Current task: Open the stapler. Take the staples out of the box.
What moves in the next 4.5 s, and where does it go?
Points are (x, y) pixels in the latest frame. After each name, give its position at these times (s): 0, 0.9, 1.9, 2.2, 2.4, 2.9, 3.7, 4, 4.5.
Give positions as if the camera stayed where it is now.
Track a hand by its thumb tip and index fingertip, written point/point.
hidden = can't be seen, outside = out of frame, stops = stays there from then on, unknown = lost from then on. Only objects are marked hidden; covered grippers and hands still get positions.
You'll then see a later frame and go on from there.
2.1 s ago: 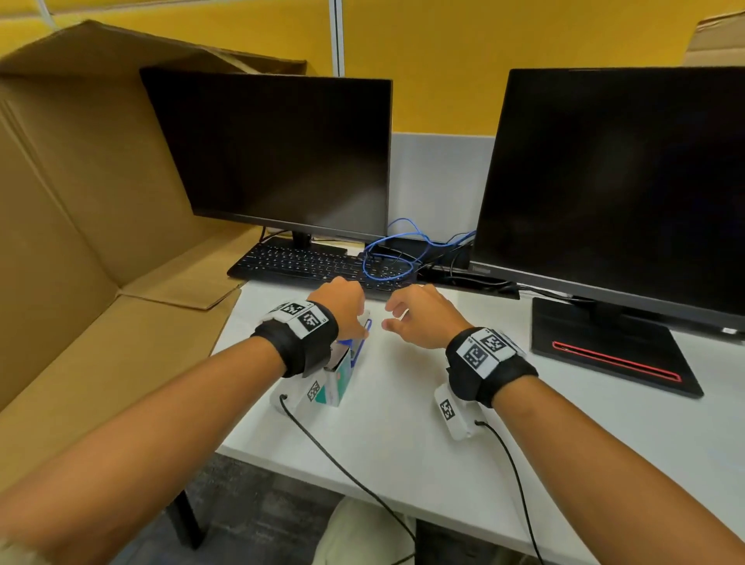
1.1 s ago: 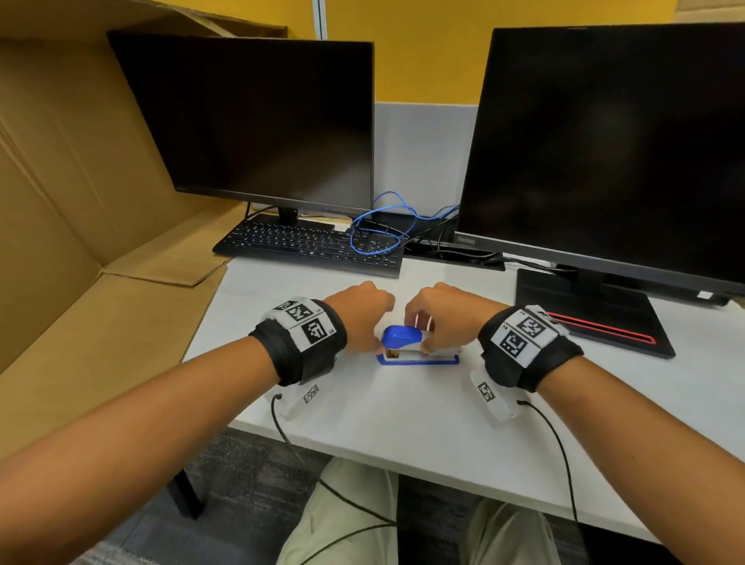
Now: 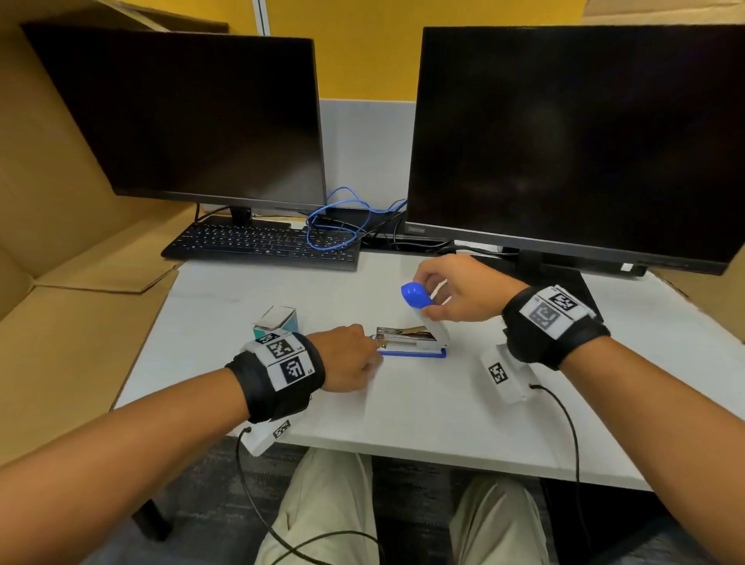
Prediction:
blue and white stapler: (414, 339) (428, 337) (379, 344) stops
teal and white staple box: (277, 324) (277, 324) (279, 337) (300, 346) (306, 344) (306, 341) (311, 338) (321, 339) (323, 331)
silver strip of staples: hidden hidden hidden hidden hidden hidden (332, 298) (349, 306) (362, 315)
left hand: (364, 363)/(356, 376) (361, 358)/(358, 373) (292, 341)/(288, 307) (314, 344)/(308, 313) (308, 326)/(314, 312) (287, 302)/(292, 294) (304, 306)/(310, 304) (320, 319)/(324, 325) (328, 322)/(331, 304)
right hand: (423, 315)/(414, 292) (489, 353)/(481, 335) (325, 343)/(333, 322) (309, 348)/(315, 319) (316, 345)/(325, 320) (312, 314)/(305, 316) (333, 277)/(330, 280) (347, 286)/(341, 287) (368, 298)/(367, 297)

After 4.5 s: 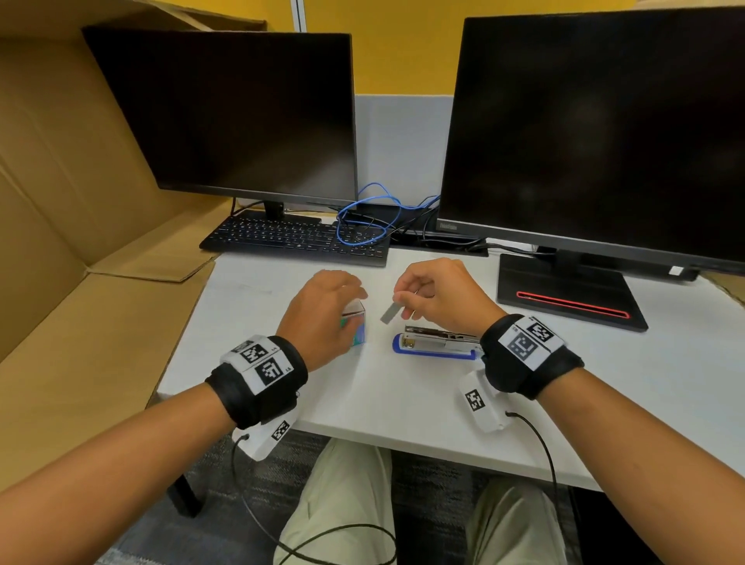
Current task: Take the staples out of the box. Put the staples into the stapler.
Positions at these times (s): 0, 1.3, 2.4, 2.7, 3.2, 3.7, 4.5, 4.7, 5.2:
blue and white stapler: (440, 344) (449, 345) (451, 347) (451, 348) (451, 348) (457, 348) (470, 350) (467, 350) (461, 350)
teal and white staple box: (354, 325) (345, 309) stops
silver strip of staples: (392, 311) (426, 328) (429, 330) (430, 330) (430, 331) (444, 333) hidden hidden hidden
left hand: (358, 317)/(362, 299) (409, 334)/(415, 324) (415, 332)/(416, 327) (419, 334)/(418, 329) (420, 332)/(423, 325) (433, 333)/(459, 324) (431, 327)/(447, 328) (427, 329)/(441, 334) (414, 328)/(427, 331)
right hand: (398, 295)/(398, 293) (437, 332)/(443, 331) (438, 332)/(443, 331) (437, 334)/(440, 333) (444, 339)/(440, 331) (462, 351)/(461, 333) (475, 349)/(466, 326) (464, 342)/(453, 329) (467, 343)/(457, 335)

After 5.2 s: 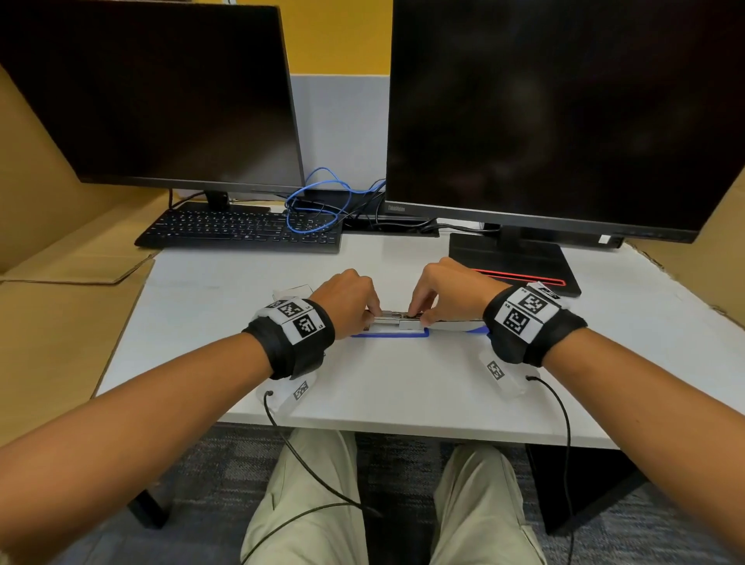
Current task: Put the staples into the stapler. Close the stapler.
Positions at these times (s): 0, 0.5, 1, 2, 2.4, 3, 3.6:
blue and white stapler: (404, 326) (412, 323) (403, 320) (391, 318) (379, 320) (362, 311) (329, 293)
teal and white staple box: (292, 295) (292, 295) (292, 295) hidden hidden (298, 315) (251, 281)
left hand: (367, 311)/(380, 313) (359, 312)/(371, 320) (359, 313)/(370, 323) (343, 314)/(340, 304) (336, 302)/(333, 294) (294, 307)/(289, 288) (243, 280)/(245, 275)
right hand: (419, 321)/(409, 315) (473, 330)/(469, 311) (461, 286)/(442, 277) (372, 313)/(365, 295) (393, 311)/(365, 305) (371, 311)/(359, 294) (333, 291)/(325, 275)

